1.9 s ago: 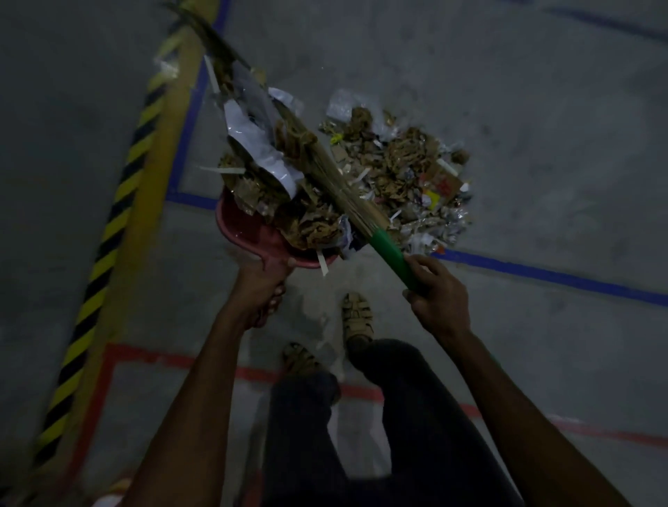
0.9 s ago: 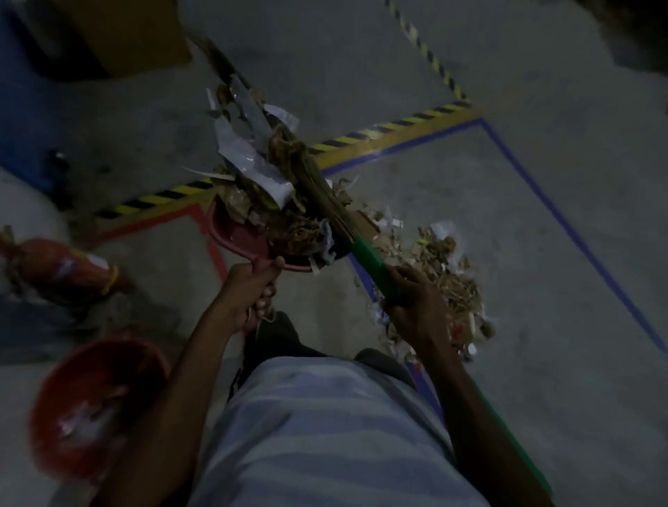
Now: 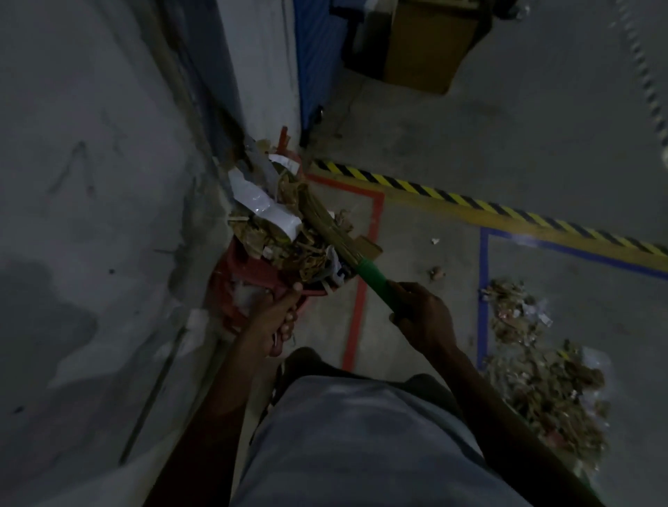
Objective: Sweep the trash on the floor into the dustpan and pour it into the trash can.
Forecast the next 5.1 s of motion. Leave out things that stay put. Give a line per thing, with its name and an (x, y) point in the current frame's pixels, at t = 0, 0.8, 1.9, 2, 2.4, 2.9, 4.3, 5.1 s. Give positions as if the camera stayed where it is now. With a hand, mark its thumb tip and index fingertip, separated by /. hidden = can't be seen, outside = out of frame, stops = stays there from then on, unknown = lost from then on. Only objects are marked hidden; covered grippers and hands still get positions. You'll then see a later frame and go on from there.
red plastic dustpan: (271, 270) (235, 294) (279, 358) (284, 360) (292, 389) (241, 486) (447, 266) (414, 228)
grass broom with green handle: (357, 261) (301, 279) (410, 309) (420, 312) (438, 342) (418, 428) (534, 310) (451, 284)
bunch of scraps with white paper: (282, 220) (264, 273) (264, 286) stops
left hand: (300, 284)/(288, 308) (255, 297)/(243, 308) (297, 358)/(298, 378) (304, 360)/(305, 383) (316, 397)/(315, 427) outside (459, 304)/(455, 320) (416, 249)/(407, 255)
right hand: (394, 323)/(389, 287) (323, 306)/(319, 285) (447, 352)/(447, 326) (457, 356)/(454, 329) (477, 390)/(472, 358) (452, 485)/(452, 443) (542, 331)/(541, 315) (451, 295)/(454, 296)

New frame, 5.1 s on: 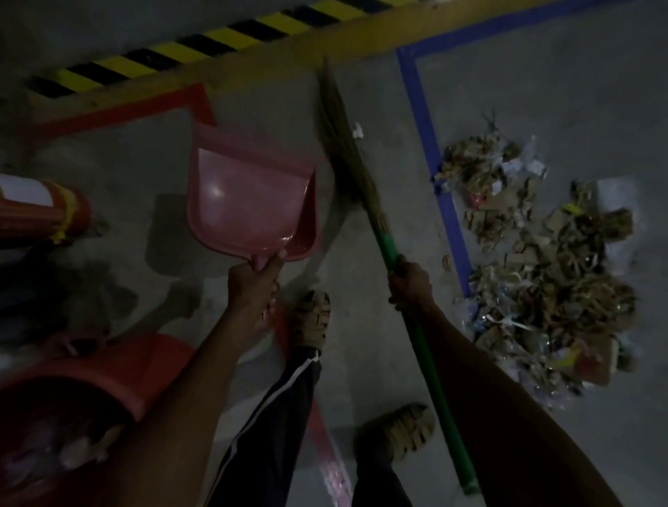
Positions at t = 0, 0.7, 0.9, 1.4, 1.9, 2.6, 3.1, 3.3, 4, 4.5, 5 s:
red plastic dustpan: (253, 201) (271, 236) (293, 249) (368, 220) (417, 179) (458, 244) (453, 279) (470, 284) (568, 188) (605, 119) (644, 149)
grass broom with green handle: (386, 246) (369, 292) (414, 296) (481, 298) (481, 228) (553, 363) (469, 349) (502, 365) (584, 304) (610, 187) (600, 272)
pile of cardboard and plastic scraps: (548, 277) (548, 277) (548, 277) (548, 277) (548, 277) (601, 325) (599, 330) (587, 320) (557, 297) (557, 297) (561, 306)
left hand: (282, 248)/(273, 275) (294, 285)/(282, 308) (310, 297)/(296, 320) (373, 275)/(358, 294) (409, 234)/(393, 251) (445, 298)/(428, 313) (441, 328)/(423, 342) (456, 333)/(438, 345) (538, 240)/(526, 252) (577, 169)/(560, 179) (604, 193)/(586, 199)
right hand: (393, 275)/(400, 262) (379, 331)/(385, 306) (415, 342)/(426, 323) (468, 360)/(481, 340) (471, 250)/(476, 240) (522, 399)/(544, 388) (461, 398)/(472, 379) (485, 413)/(499, 396) (557, 347)/(571, 334) (600, 210)/(596, 206) (581, 292)/(577, 286)

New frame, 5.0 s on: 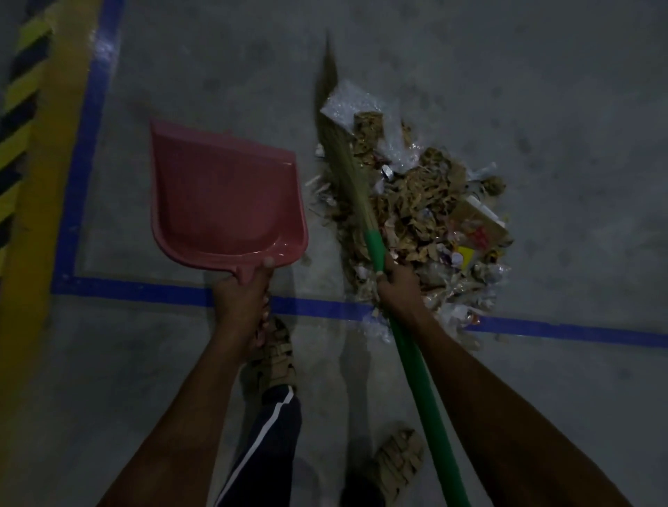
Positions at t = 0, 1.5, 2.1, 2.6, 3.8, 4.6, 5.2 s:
red plastic dustpan: (229, 201) (346, 345) (348, 333) (350, 333) (362, 334) (600, 500) hidden
grass broom with green handle: (374, 240) (444, 301) (450, 307) (429, 321) (408, 344) (634, 444) hidden
pile of cardboard and plastic scraps: (417, 209) (403, 214) (402, 224) (406, 229) (399, 216) stops
bunch of scraps with yellow wrapper: hidden hidden hidden (379, 276) (381, 299) outside hidden
left hand: (267, 254)/(261, 283) (335, 370)/(319, 387) (339, 353)/(325, 367) (346, 355)/(326, 369) (364, 350)/(351, 366) outside unknown
right hand: (384, 276)/(379, 268) (449, 363)/(456, 333) (455, 365)/(464, 338) (442, 378)/(444, 351) (422, 406)/(425, 378) outside unknown

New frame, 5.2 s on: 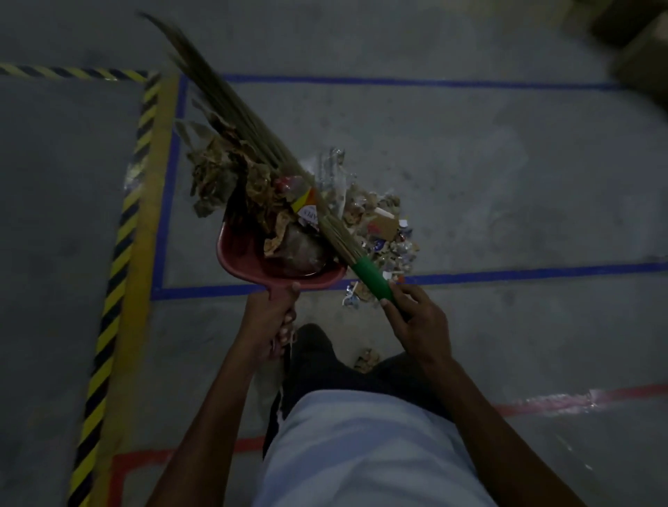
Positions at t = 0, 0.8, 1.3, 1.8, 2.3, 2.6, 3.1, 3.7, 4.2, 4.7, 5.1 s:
red plastic dustpan: (277, 246) (337, 329) outside outside outside outside outside outside outside (396, 497) (367, 483)
grass broom with green handle: (347, 249) (404, 258) (386, 482) outside outside outside outside outside (372, 430) (370, 389) (358, 366)
bunch of scraps with yellow wrapper: (271, 199) (227, 239) (154, 458) outside outside outside outside outside stops
left hand: (296, 282)/(287, 309) (378, 340)/(381, 376) outside outside outside outside outside outside (422, 502)/(437, 490) (403, 463)/(419, 463) (379, 458)/(396, 456)
right hand: (384, 302)/(388, 285) (473, 285)/(456, 262) (465, 443)/(430, 419) outside outside outside outside outside/(406, 504) (397, 419)/(374, 406) (388, 377)/(375, 372) (384, 360)/(371, 352)

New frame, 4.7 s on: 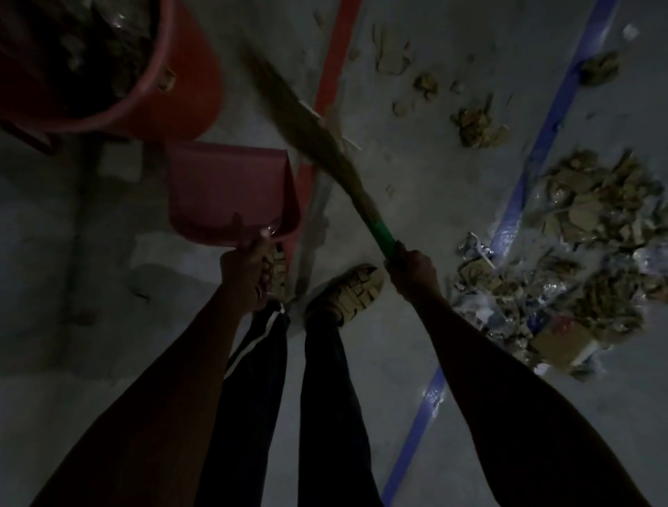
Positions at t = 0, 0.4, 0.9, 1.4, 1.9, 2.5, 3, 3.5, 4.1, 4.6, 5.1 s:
red plastic dustpan: (232, 197) (266, 155) (254, 65) (237, 65) (264, 54) (295, 60) (347, 102) (444, 118) (534, 22) outside (524, 22)
grass broom with green handle: (376, 225) (423, 220) (375, 101) (346, 76) (437, 169) (391, 176) (485, 246) (558, 300) (586, 151) (564, 152) (548, 267)
pile of cardboard and plastic scraps: (579, 267) (579, 267) (579, 267) (579, 267) (579, 267) (579, 267) (579, 267) (579, 289) (602, 264) (602, 264) (604, 283)
left hand: (271, 229)/(264, 256) (290, 194)/(285, 222) (284, 121)/(275, 147) (263, 127)/(255, 149) (282, 118)/(268, 143) (306, 127)/(288, 149) (342, 165)/(323, 181) (422, 180)/(397, 191) (500, 87)/(469, 102) (500, 40)/(475, 50) (485, 72)/(456, 79)
right hand: (387, 260)/(395, 243) (419, 265)/(434, 249) (378, 139)/(391, 112) (354, 104)/(358, 98) (428, 202)/(434, 198) (391, 215)/(403, 194) (468, 278)/(481, 270) (525, 326)/(533, 321) (561, 175)/(579, 164) (543, 161)/(543, 164) (516, 268)/(521, 270)

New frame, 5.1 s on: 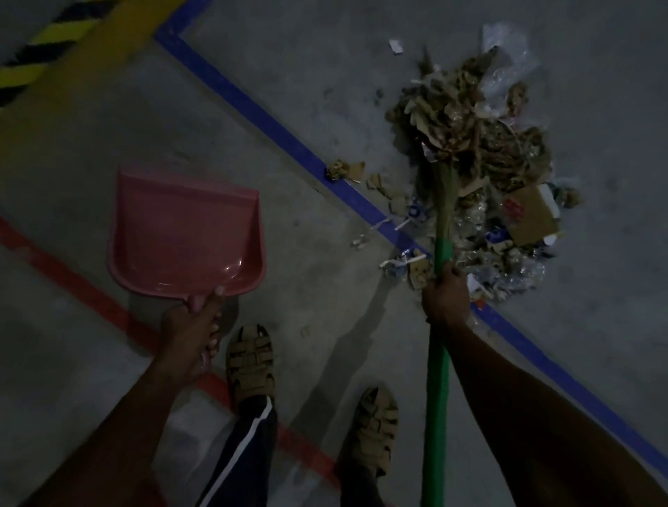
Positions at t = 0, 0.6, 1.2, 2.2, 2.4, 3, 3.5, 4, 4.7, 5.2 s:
red plastic dustpan: (188, 236) (260, 330) (200, 432) (280, 378) (272, 349) (245, 310) (300, 246) (307, 145) (320, 33) (356, 33)
grass broom with green handle: (444, 249) (494, 321) (425, 402) (473, 356) (425, 326) (408, 268) (491, 274) (495, 236) (439, 86) (466, 132)
pile of cardboard and plastic scraps: (480, 172) (485, 193) (483, 203) (483, 203) (483, 203) (477, 196) (504, 193) (516, 161) (523, 108) (532, 119)
left hand: (219, 283)/(213, 311) (295, 371)/(290, 402) (239, 469)/(232, 506) (315, 413)/(311, 445) (310, 382)/(308, 422) (286, 344)/(286, 367) (322, 295)/(315, 319) (325, 208)/(317, 229) (336, 94)/(323, 115) (355, 90)/(340, 107)
right hand: (432, 282)/(437, 273) (495, 363)/(500, 337) (437, 464)/(439, 429) (474, 413)/(480, 383) (438, 376)/(436, 343) (417, 302)/(416, 288) (491, 332)/(501, 301) (490, 282)/(499, 265) (437, 116)/(432, 118) (459, 151)/(455, 155)

